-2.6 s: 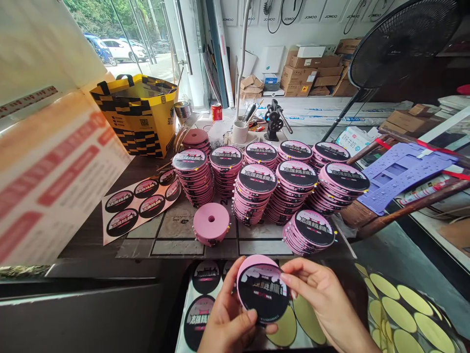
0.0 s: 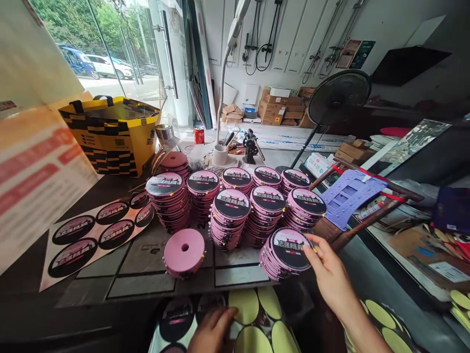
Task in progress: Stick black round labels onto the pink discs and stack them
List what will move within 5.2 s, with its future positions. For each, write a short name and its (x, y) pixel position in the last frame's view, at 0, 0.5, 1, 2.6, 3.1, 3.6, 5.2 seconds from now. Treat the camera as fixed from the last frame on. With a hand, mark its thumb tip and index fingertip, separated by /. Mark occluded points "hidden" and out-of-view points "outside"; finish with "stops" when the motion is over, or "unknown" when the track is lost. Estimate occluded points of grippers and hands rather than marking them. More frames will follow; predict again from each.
pink foam disc: (184, 249) (184, 249) (184, 249) (184, 249) (184, 249) (184, 249) (209, 322)
black round label: (210, 307) (210, 307) (250, 316) (244, 320) (244, 324) (224, 327) (211, 336)
label backing sheet: hidden outside outside (257, 350) outside (251, 352) (255, 345)
right hand: (306, 242)/(303, 236) (272, 310)/(266, 299) (257, 308)/(251, 298) (256, 304)/(255, 304) (257, 307)/(254, 315) (242, 296)/(246, 294) (236, 314)/(237, 313)

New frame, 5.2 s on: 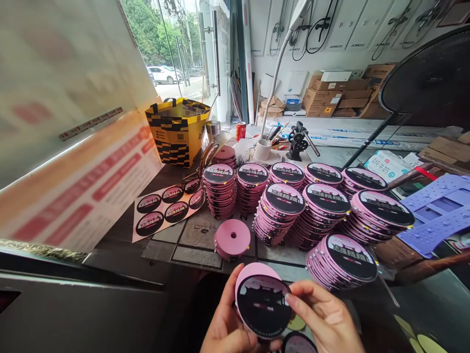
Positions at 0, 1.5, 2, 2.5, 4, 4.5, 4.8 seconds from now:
pink foam disc: (258, 294) hidden hidden (269, 299) (357, 249) stops
black round label: (264, 305) hidden hidden (271, 299) (358, 247) stops
black round label: (300, 345) (300, 345) (300, 345) (300, 345) (300, 345) (316, 342) (315, 340)

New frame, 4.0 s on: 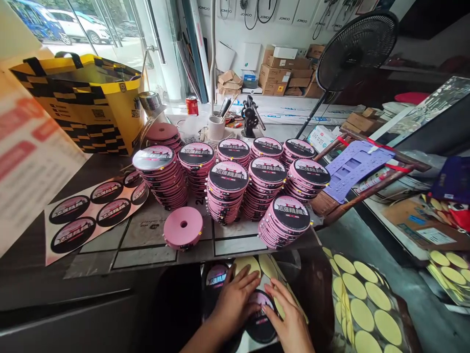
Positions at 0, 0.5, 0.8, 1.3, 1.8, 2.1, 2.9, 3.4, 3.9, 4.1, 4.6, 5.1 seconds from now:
pink foam disc: (183, 225) (183, 225) (183, 225) (183, 225) (183, 225) (190, 236) (215, 279) (217, 283) stops
black round label: (261, 318) (260, 310) (259, 307) (258, 317) (213, 271) (167, 238) (213, 282) (213, 287) (213, 287) (213, 287) stops
label backing sheet: (253, 299) (253, 298) (253, 297) (252, 298) (243, 321) stops
left hand: (263, 309)/(266, 281) (258, 299)/(264, 286) (257, 294)/(262, 283) (254, 290)/(261, 287) (187, 280)/(191, 265) (166, 245)/(164, 226) (198, 306)/(192, 262) (208, 324)/(196, 262) (203, 315)/(195, 263) stops
right hand: (266, 303)/(262, 288) (261, 289)/(262, 291) (263, 287)/(263, 290) (262, 297)/(261, 308) (230, 251)/(232, 248) (188, 232)/(196, 226) (228, 263)/(231, 261) (227, 267)/(232, 264) stops

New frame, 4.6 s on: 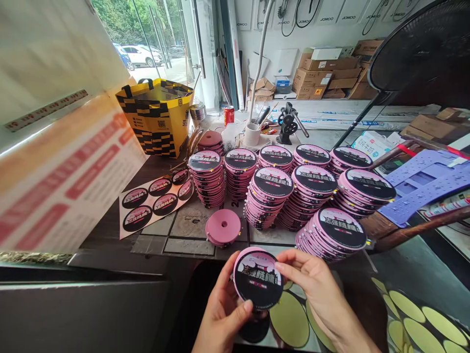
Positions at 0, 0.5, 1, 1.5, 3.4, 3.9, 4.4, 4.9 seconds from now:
pink foam disc: (257, 278) (258, 279) (258, 279) (258, 278) (304, 272) (342, 218) (347, 224) (347, 224)
black round label: (258, 279) (259, 280) (259, 280) (258, 280) (305, 272) (343, 216) (347, 222) (347, 222)
black round label: (254, 327) (254, 327) (254, 327) (254, 327) (254, 327) (254, 327) (254, 327) (270, 281)
label backing sheet: (289, 323) (289, 323) (289, 323) (289, 323) (289, 323) (285, 301) (299, 315) (303, 314)
left hand: (252, 299)/(240, 255) (253, 300)/(240, 255) (253, 300)/(241, 255) (252, 299)/(240, 256) (278, 275)/(268, 248) (237, 283)/(231, 263) (271, 311)/(268, 287) (261, 261)/(266, 266)
right hand: (273, 264)/(275, 263) (274, 263)/(275, 264) (274, 264)/(275, 263) (273, 264)/(275, 264) (338, 251)/(318, 239) (369, 208)/(363, 212) (275, 283)/(272, 269) (276, 271)/(272, 271)

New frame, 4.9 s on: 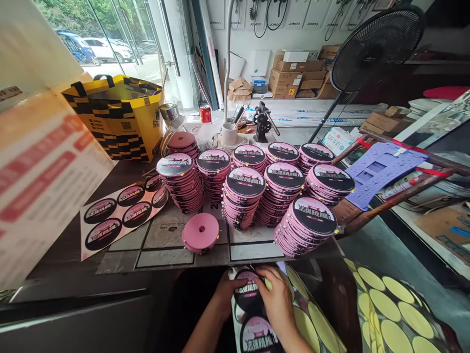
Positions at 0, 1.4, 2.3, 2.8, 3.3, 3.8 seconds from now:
pink foam disc: (201, 229) (201, 229) (224, 286) (231, 289) stops
black round label: (248, 288) (198, 265) (210, 295) (225, 299) (225, 297) (228, 295)
label backing sheet: (283, 314) (266, 325) stops
left hand: (244, 264)/(249, 268) (197, 292)/(198, 282) (214, 319)/(206, 264) (236, 341)/(214, 266) (226, 320)/(214, 265) (226, 320)/(214, 266)
right hand: (258, 273)/(255, 272) (226, 248)/(231, 245) (235, 268)/(240, 266) (241, 275)/(246, 273) stops

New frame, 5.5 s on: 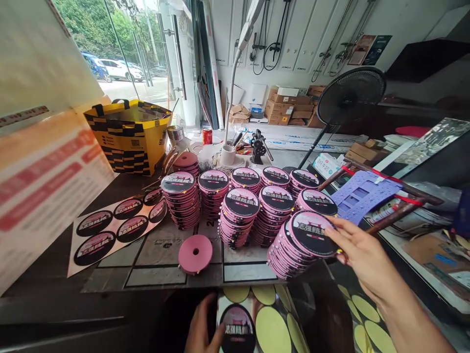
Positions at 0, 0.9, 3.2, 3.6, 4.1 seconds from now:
pink foam disc: (195, 252) (195, 252) (203, 269) (232, 321) (234, 324)
black round label: (236, 329) (250, 345) (233, 320) (228, 315) (231, 328)
label backing sheet: hidden (272, 329) (268, 346) stops
right hand: (325, 227)/(323, 219) (256, 323)/(253, 315) (259, 298)/(259, 295) (247, 292)/(249, 293) (248, 299)/(250, 299)

